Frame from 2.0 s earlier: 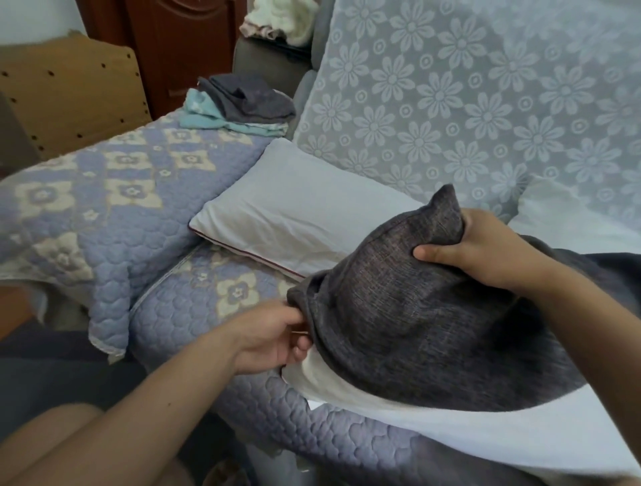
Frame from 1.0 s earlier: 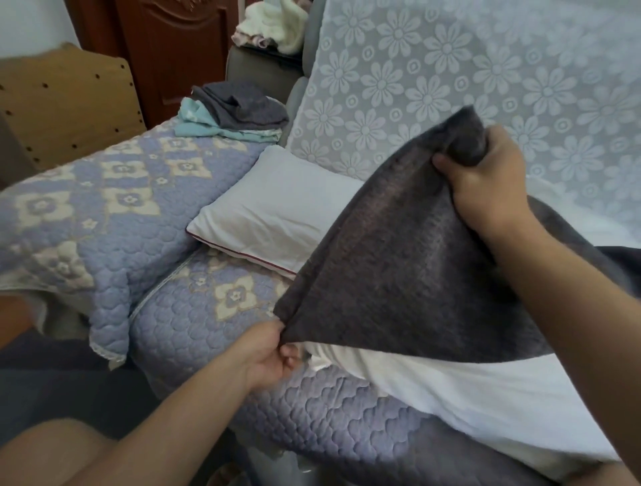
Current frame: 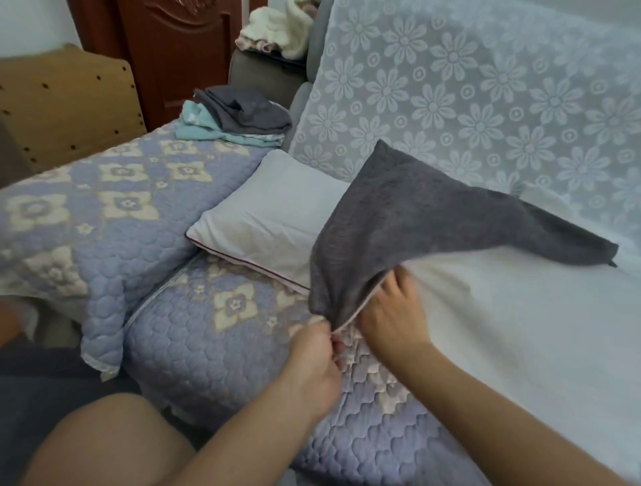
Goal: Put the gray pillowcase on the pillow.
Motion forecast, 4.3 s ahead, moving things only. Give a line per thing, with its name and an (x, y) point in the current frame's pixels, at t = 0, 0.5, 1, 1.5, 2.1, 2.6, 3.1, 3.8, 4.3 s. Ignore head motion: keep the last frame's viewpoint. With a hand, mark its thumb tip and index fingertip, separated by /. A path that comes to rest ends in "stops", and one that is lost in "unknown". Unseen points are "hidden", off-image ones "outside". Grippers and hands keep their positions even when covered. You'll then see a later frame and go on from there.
gray pillowcase: (421, 215) (424, 243) (425, 262) (435, 261) (417, 279) (423, 274) (429, 260) (469, 274) (485, 303)
white pillow with red piping: (501, 326) (501, 351) (513, 362) (511, 377) (477, 387) (503, 382) (501, 377) (504, 389) (517, 413)
left hand: (333, 331)/(337, 322) (342, 320)/(331, 302) (321, 261)/(334, 275) (343, 233)/(343, 252) (341, 277)/(314, 235) (387, 276)/(383, 235) (430, 299)/(437, 270) (452, 346)/(441, 317) (460, 380)/(473, 378)
right hand: (362, 304)/(355, 287) (335, 361)/(336, 339) (378, 356)/(359, 340) (353, 367)/(347, 384) (406, 192)/(421, 210) (520, 249)/(523, 256) (544, 246)/(551, 257) (635, 307)/(616, 305) outside/(612, 288)

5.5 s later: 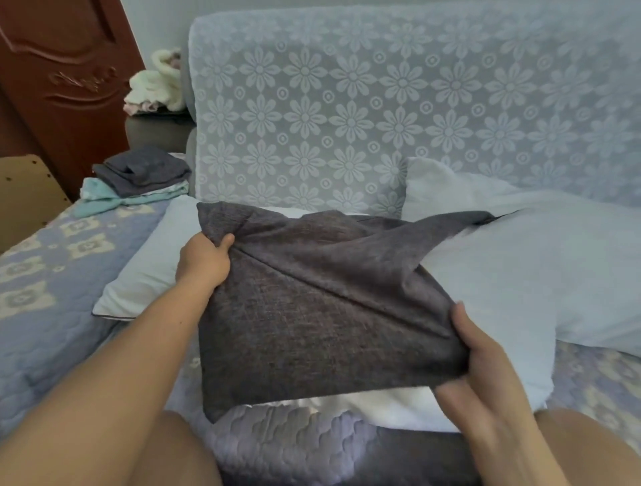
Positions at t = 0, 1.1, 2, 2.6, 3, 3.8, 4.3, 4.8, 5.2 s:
gray pillowcase: (330, 306) (327, 354) (239, 330) (222, 381) (240, 366) (283, 348) (237, 350) (264, 373) (176, 358)
white pillow with red piping: (481, 291) (519, 376) (338, 270) (358, 297) (358, 297) (374, 267) (347, 278) (357, 299) (328, 321)
left hand: (230, 231)/(213, 245) (313, 330)/(293, 299) (212, 365)/(207, 360) (204, 295)/(187, 313) (272, 305)/(270, 320) (145, 309)/(165, 320) (69, 274)/(60, 299) (295, 281)/(285, 238) (260, 481)/(244, 467)
right hand: (447, 300)/(411, 291) (431, 334)/(438, 294) (338, 354)/(358, 363) (263, 416)/(256, 392) (273, 380)/(244, 348) (352, 296)/(356, 309) (358, 346)/(373, 374) (331, 338)/(324, 349) (343, 406)/(321, 400)

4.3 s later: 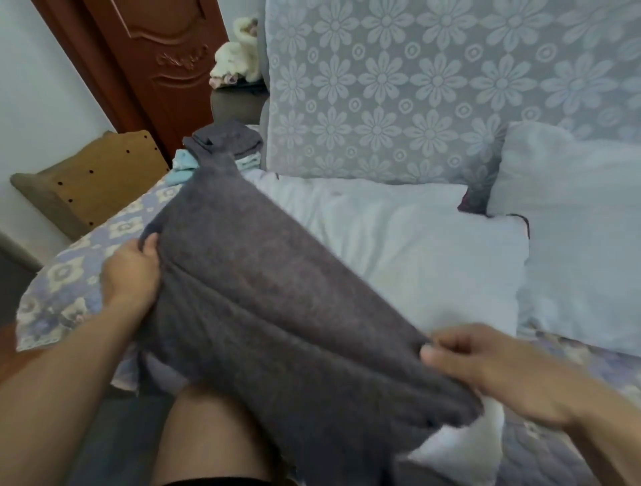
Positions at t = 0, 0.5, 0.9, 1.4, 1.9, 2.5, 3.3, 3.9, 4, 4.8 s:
gray pillowcase: (285, 326) (306, 356) (228, 324) (230, 327) (257, 368) (299, 397) (236, 313) (300, 429) (311, 429) (324, 421)
white pillow with red piping: (411, 266) (420, 291) (384, 310) (373, 307) (331, 242) (346, 243) (361, 261) (371, 267) (369, 262) (372, 269)
left hand: (151, 234)/(145, 256) (346, 264)/(340, 214) (295, 460)/(282, 440) (346, 417)/(329, 424) (411, 452)/(401, 443) (352, 356)/(321, 353) (362, 415)/(355, 405) (368, 414)/(343, 395) (338, 416)/(323, 405) (334, 409)/(334, 400)
right hand: (414, 346)/(429, 381) (382, 332)/(374, 342) (391, 406)/(367, 393) (460, 319)/(455, 330) (407, 238)/(437, 197) (424, 258)/(415, 253) (449, 309)/(412, 270) (367, 371)/(372, 373) (373, 365)/(370, 360) (349, 375)/(344, 381)

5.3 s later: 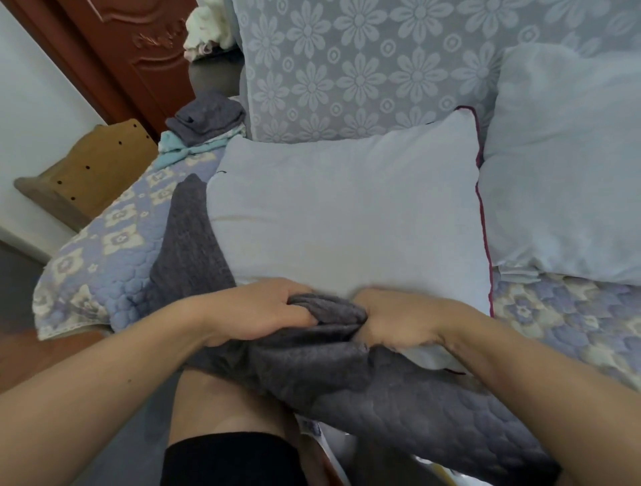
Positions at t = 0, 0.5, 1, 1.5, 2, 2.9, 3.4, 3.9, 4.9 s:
gray pillowcase: (285, 351) (285, 348) (274, 363) (257, 375) (279, 362) (217, 291) (224, 297) (227, 296) (230, 303)
white pillow with red piping: (351, 225) (348, 227) (347, 226) (346, 226) (348, 226) (343, 232) (342, 225) (336, 214) (336, 211)
left hand: (320, 321)/(339, 317) (281, 336)/(326, 312) (324, 355)/(338, 334) (323, 380)/(349, 359) (315, 348)/(338, 327) (309, 293)/(316, 286) (364, 346)/(365, 353) (375, 335)/(379, 336) (368, 331)/(370, 313)
right hand: (354, 356)/(362, 351) (341, 343)/(317, 332) (329, 345)/(310, 321) (335, 343)/(318, 324) (333, 337)/(315, 321) (413, 257)/(412, 250) (422, 262)/(416, 253) (405, 275)/(403, 256) (396, 264)/(413, 265)

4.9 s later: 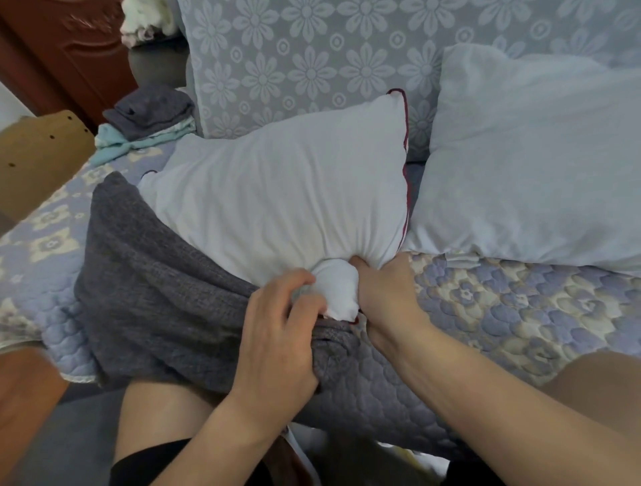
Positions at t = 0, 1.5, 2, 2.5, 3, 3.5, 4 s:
gray pillowcase: (170, 306) (265, 279) (259, 280) (250, 293) (258, 288) (241, 297) (206, 247)
white pillow with red piping: (285, 205) (320, 150) (308, 147) (303, 153) (308, 154) (300, 147) (294, 162)
left hand: (319, 324)/(319, 306) (340, 230)/(341, 247) (339, 187)/(341, 213) (315, 261)/(353, 231) (325, 239)/(346, 216) (324, 204)/(333, 204) (288, 277)/(280, 286)
right hand: (347, 256)/(364, 256) (381, 274)/(345, 241) (343, 270)/(341, 221) (348, 262)/(363, 249) (354, 272)/(356, 249) (350, 257)/(345, 234) (358, 254)/(338, 226)

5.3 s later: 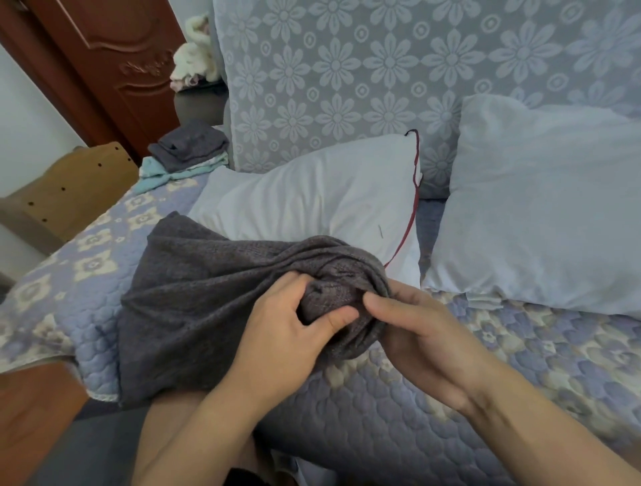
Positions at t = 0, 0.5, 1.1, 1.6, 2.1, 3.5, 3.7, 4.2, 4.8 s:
gray pillowcase: (230, 296) (214, 284) (235, 299) (238, 298) (313, 301) (360, 336) (363, 340) (371, 322) (473, 289)
white pillow with red piping: (316, 205) (319, 200) (329, 217) (335, 218) (381, 204) hidden hidden (292, 237) (378, 296)
left hand: (355, 303)/(336, 295) (319, 287)/(310, 290) (345, 336)/(340, 331) (332, 338)/(304, 346) (421, 439)/(370, 429) (440, 219)/(407, 238) (446, 231)/(440, 269) (392, 244)/(454, 251) (490, 191)/(509, 178)
right hand: (364, 293)/(336, 284) (383, 280)/(364, 297) (360, 303)/(347, 314) (391, 266)/(359, 289) (511, 174)/(482, 215) (483, 258)/(464, 306) (476, 267)/(491, 289) (509, 153)/(494, 170) (487, 144)/(479, 165)

